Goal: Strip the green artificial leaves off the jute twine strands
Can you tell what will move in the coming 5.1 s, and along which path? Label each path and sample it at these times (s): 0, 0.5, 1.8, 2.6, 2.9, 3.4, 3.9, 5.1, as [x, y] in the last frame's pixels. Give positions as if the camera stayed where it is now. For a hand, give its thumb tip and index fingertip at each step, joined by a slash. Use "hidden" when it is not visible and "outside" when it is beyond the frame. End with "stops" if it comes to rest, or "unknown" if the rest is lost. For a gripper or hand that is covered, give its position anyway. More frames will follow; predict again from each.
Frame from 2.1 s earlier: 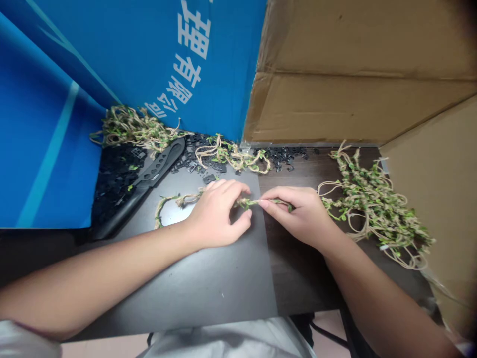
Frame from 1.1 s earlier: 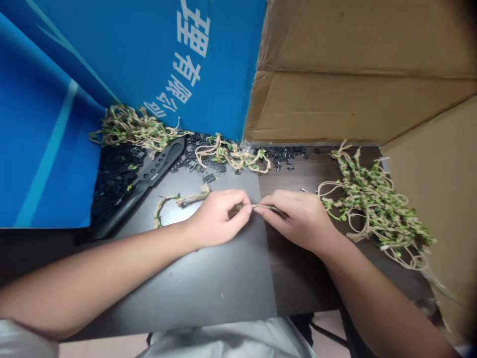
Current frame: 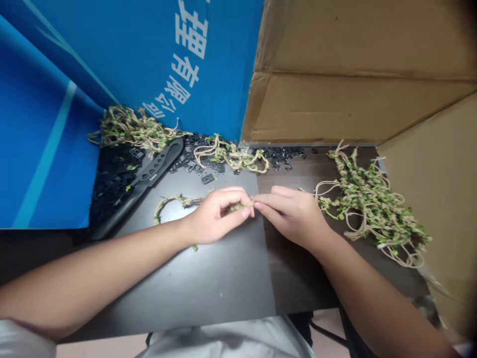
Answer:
left hand: [251, 211]/[251, 219] [248, 201]/[252, 205] [246, 203]/[255, 205] [250, 213]/[249, 214] [246, 212]/[249, 210] [245, 214]/[245, 216] [251, 210]/[248, 209] [248, 207]/[246, 206]
right hand: [259, 204]/[252, 202] [265, 197]/[259, 199] [249, 218]/[251, 218] [255, 207]/[257, 209] [253, 209]/[256, 210] [252, 210]/[253, 210] [258, 202]/[258, 205] [260, 207]/[253, 209]

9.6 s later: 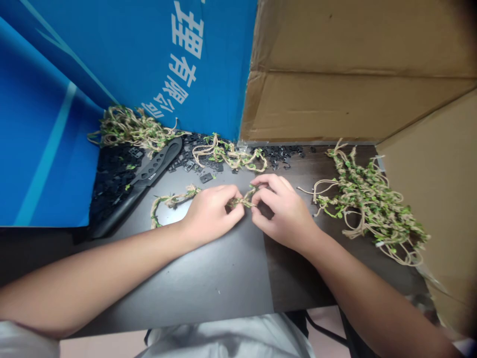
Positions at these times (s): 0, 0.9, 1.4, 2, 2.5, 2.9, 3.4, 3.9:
right hand: [257, 206]/[256, 208] [257, 204]/[250, 201] [257, 205]/[253, 205] [252, 206]/[254, 208] [257, 210]/[262, 215] [266, 189]/[278, 206] [256, 198]/[261, 194] [250, 211]/[249, 204]

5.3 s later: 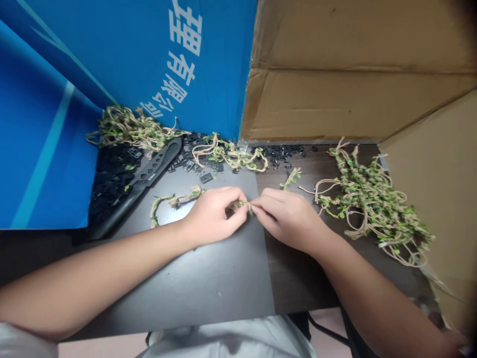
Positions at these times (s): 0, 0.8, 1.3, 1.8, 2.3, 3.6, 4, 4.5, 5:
left hand: [244, 208]/[244, 211] [244, 210]/[242, 215] [243, 210]/[240, 219] [242, 210]/[237, 221] [241, 209]/[236, 219] [244, 222]/[257, 192] [250, 229]/[268, 202] [250, 213]/[249, 212] [242, 211]/[248, 212]
right hand: [256, 209]/[253, 211] [258, 212]/[253, 215] [257, 214]/[252, 218] [256, 213]/[254, 213] [254, 216]/[252, 217] [254, 209]/[253, 213] [249, 214]/[253, 222] [261, 213]/[255, 208] [258, 206]/[257, 207]

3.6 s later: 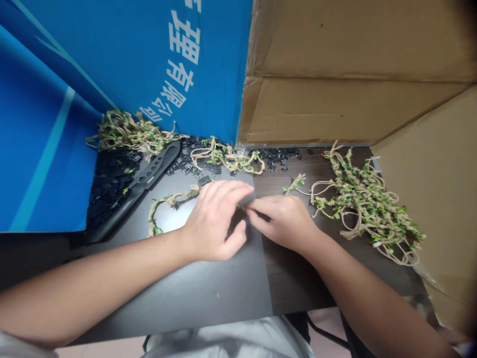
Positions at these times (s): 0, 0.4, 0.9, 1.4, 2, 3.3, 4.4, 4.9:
left hand: [241, 223]/[253, 194] [247, 231]/[264, 203] [247, 214]/[246, 214] [240, 212]/[245, 214] [249, 208]/[250, 215] [244, 211]/[248, 209] [246, 212]/[245, 215] [242, 215]/[245, 211]
right hand: [251, 211]/[250, 214] [246, 216]/[250, 223] [258, 215]/[252, 210] [255, 208]/[254, 209] [255, 204]/[246, 202] [253, 208]/[255, 210] [254, 208]/[254, 209] [252, 213]/[255, 219]

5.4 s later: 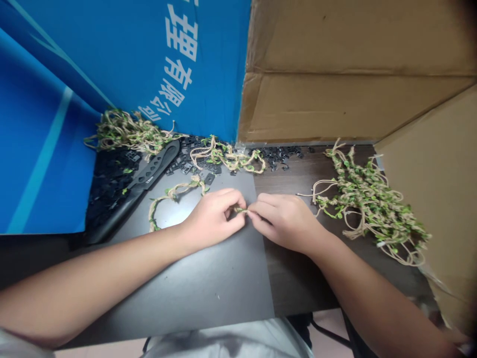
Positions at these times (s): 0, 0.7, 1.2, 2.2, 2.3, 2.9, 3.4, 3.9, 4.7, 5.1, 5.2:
jute twine strand with green leaves: [244, 211] [245, 209] [247, 207] [244, 204] [246, 204] [245, 203] [247, 206] [248, 200] stops
left hand: [239, 215]/[242, 214] [242, 210]/[242, 213] [247, 208]/[248, 205] [243, 206]/[243, 206] [242, 205]/[242, 205] [241, 207]/[242, 205] [246, 209]/[246, 209] [249, 207]/[246, 208] [246, 207]/[248, 204] [247, 202]/[247, 202] [247, 202]/[246, 202]
right hand: [252, 213]/[254, 218] [253, 207]/[250, 208] [254, 206]/[253, 211] [254, 203]/[250, 203] [258, 200]/[251, 200] [253, 207]/[250, 208] [256, 206]/[256, 210] [258, 203]/[257, 205] [254, 205]/[252, 204] stops

